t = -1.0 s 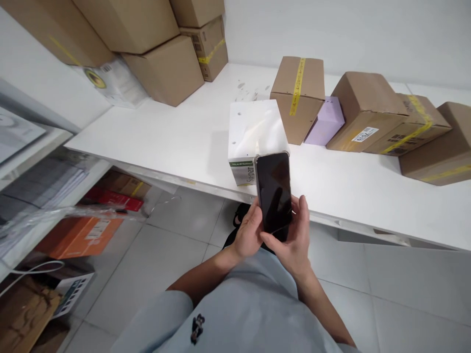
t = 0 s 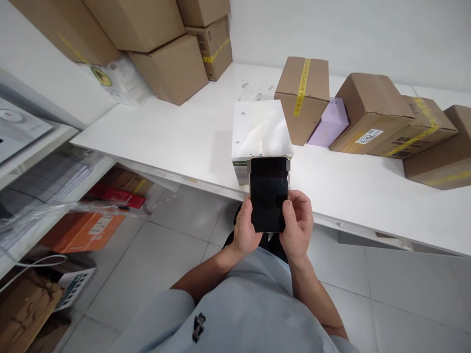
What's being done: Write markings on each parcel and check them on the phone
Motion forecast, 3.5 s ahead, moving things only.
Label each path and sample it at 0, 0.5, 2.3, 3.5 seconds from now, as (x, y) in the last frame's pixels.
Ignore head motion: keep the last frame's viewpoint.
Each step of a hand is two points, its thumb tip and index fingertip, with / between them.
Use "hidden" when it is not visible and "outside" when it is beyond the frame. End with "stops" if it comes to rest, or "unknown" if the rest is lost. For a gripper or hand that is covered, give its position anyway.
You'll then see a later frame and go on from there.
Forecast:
black smartphone: (269, 194) (269, 193) (313, 189) (337, 198)
white box with avocado print: (261, 134) (261, 134) (261, 134) (258, 144)
left hand: (245, 198)/(261, 191) (245, 196)/(261, 190) (275, 209)/(307, 192) (224, 178)/(232, 157)
right hand: (286, 202)/(287, 194) (282, 202)/(287, 194) (281, 222)/(311, 191) (251, 184)/(298, 151)

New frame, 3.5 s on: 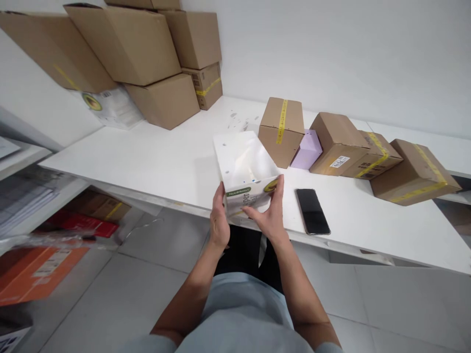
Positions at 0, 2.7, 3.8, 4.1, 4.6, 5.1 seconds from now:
white box with avocado print: (247, 172) (412, 175) stops
white marker with blue cap: (277, 203) (277, 203) (270, 131) (292, 146) (303, 120) (252, 147)
large cardboard box with yellow tape: (282, 130) (253, 135) (208, 149) (234, 138) (219, 118) (227, 136)
left hand: (213, 203)/(221, 181) (252, 130)/(235, 116) (166, 188)/(167, 183) (199, 173)/(182, 166) (193, 123)/(177, 114) (202, 130)/(188, 119)

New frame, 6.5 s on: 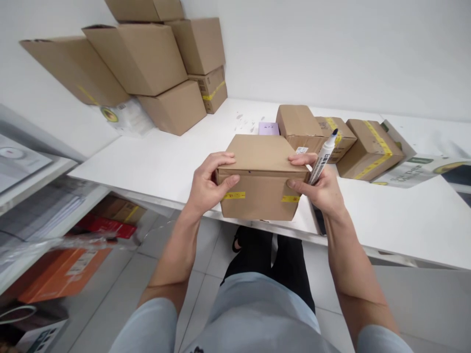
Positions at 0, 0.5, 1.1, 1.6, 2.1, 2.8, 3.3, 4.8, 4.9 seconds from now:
white marker with blue cap: (324, 157) (306, 207) (299, 212) (302, 213) (310, 212) (324, 197) (327, 194) (321, 222) (315, 216)
left hand: (241, 178)/(237, 164) (247, 206)/(248, 197) (250, 205)/(254, 202) (242, 206)/(241, 197) (234, 204)/(235, 200) (255, 221)/(250, 206) (253, 219)/(251, 200) (281, 212)/(282, 194) (289, 209)/(290, 195)
right hand: (288, 183)/(294, 167) (286, 210)/(282, 199) (285, 209)/(279, 200) (284, 207)/(280, 200) (289, 206)/(287, 200) (300, 204)/(304, 187) (302, 202)/(305, 186) (294, 218)/(302, 196) (292, 212)/(296, 197)

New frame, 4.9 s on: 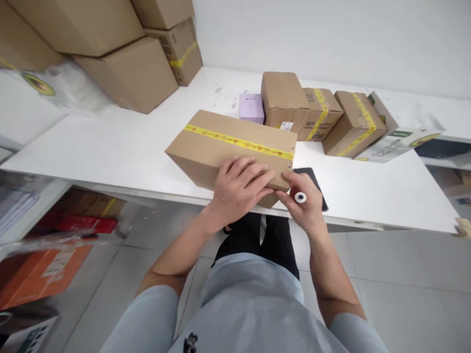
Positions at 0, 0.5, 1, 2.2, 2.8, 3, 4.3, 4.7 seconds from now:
white marker with blue cap: (300, 197) (308, 181) (375, 195) (369, 154) (370, 153) (381, 149) (286, 185) (286, 185)
large cardboard box with yellow tape: (234, 156) (238, 153) (235, 150) (231, 146) stops
left hand: (274, 191)/(274, 176) (281, 176)/(280, 168) (275, 165)/(282, 165) (278, 166)/(291, 163) (278, 165)/(288, 164) (277, 165)/(289, 163) (267, 177)/(279, 170) (295, 216)/(297, 207)
right hand: (277, 194)/(281, 177) (284, 180)/(286, 166) (397, 192)/(363, 160) (314, 150)/(306, 155) (320, 146)/(310, 154) (335, 144)/(321, 156) (302, 199)/(321, 184) (317, 198)/(334, 189)

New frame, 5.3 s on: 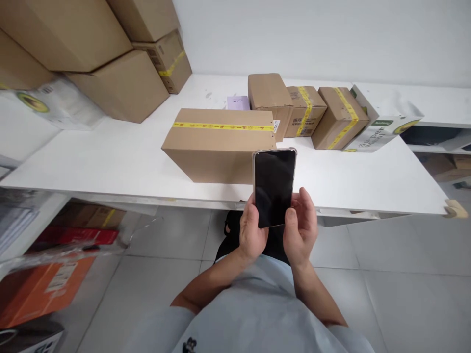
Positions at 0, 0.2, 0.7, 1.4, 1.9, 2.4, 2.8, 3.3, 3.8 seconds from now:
black smartphone: (274, 188) (271, 190) (273, 187) (270, 182) (269, 181) (267, 180) (268, 179) (298, 185) (295, 178)
left hand: (249, 203)/(263, 188) (246, 199)/(262, 186) (247, 196)/(264, 185) (247, 188)/(263, 181) (245, 186)/(261, 181) (244, 186)/(261, 180) (245, 185)/(260, 180) (277, 215)/(293, 190) (213, 182)/(205, 168)
right hand: (287, 211)/(298, 191) (288, 203)/(290, 190) (287, 200)/(292, 188) (280, 195)/(290, 182) (277, 195)/(288, 182) (274, 193)/(285, 180) (273, 194)/(285, 178) (283, 207)/(291, 190) (288, 191)/(311, 175)

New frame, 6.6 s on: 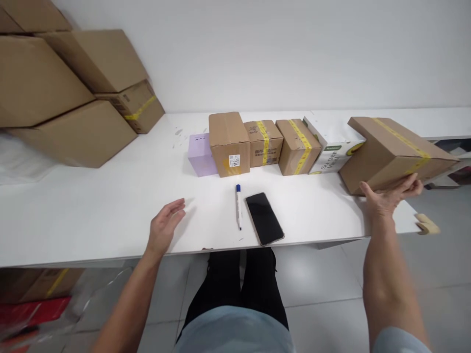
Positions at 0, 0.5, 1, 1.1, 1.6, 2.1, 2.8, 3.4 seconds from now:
white box with avocado print: (333, 143) (333, 143) (317, 140) (306, 136) (293, 129) stops
large cardboard box with yellow tape: (394, 155) (382, 151) (363, 146) (349, 143) (312, 127) stops
small lilac box: (202, 155) (200, 154) (196, 154) (195, 155) (160, 135) stops
cardboard box with white label: (230, 143) (230, 143) (222, 141) (223, 140) (222, 132) (189, 128) stops
small printed cardboard box with yellow tape: (263, 143) (263, 143) (252, 135) (247, 128) (232, 114) (232, 114) (229, 116) (228, 117)
medium cardboard box with yellow tape: (297, 146) (297, 146) (284, 138) (275, 132) (258, 114) (258, 119) stops
left hand: (184, 211)/(182, 202) (186, 149)/(188, 158) (192, 145)/(193, 149) (192, 146)/(194, 152) (233, 151)/(229, 129) (192, 150)/(199, 137) (226, 108)/(221, 104) (244, 112)/(235, 108)
right hand: (358, 183)/(413, 175) (440, 164)/(405, 150) (379, 149)/(358, 146) (365, 152)/(348, 151) (314, 99)/(315, 102) (244, 124)/(251, 112) (237, 126)/(246, 119) (244, 131)/(247, 121)

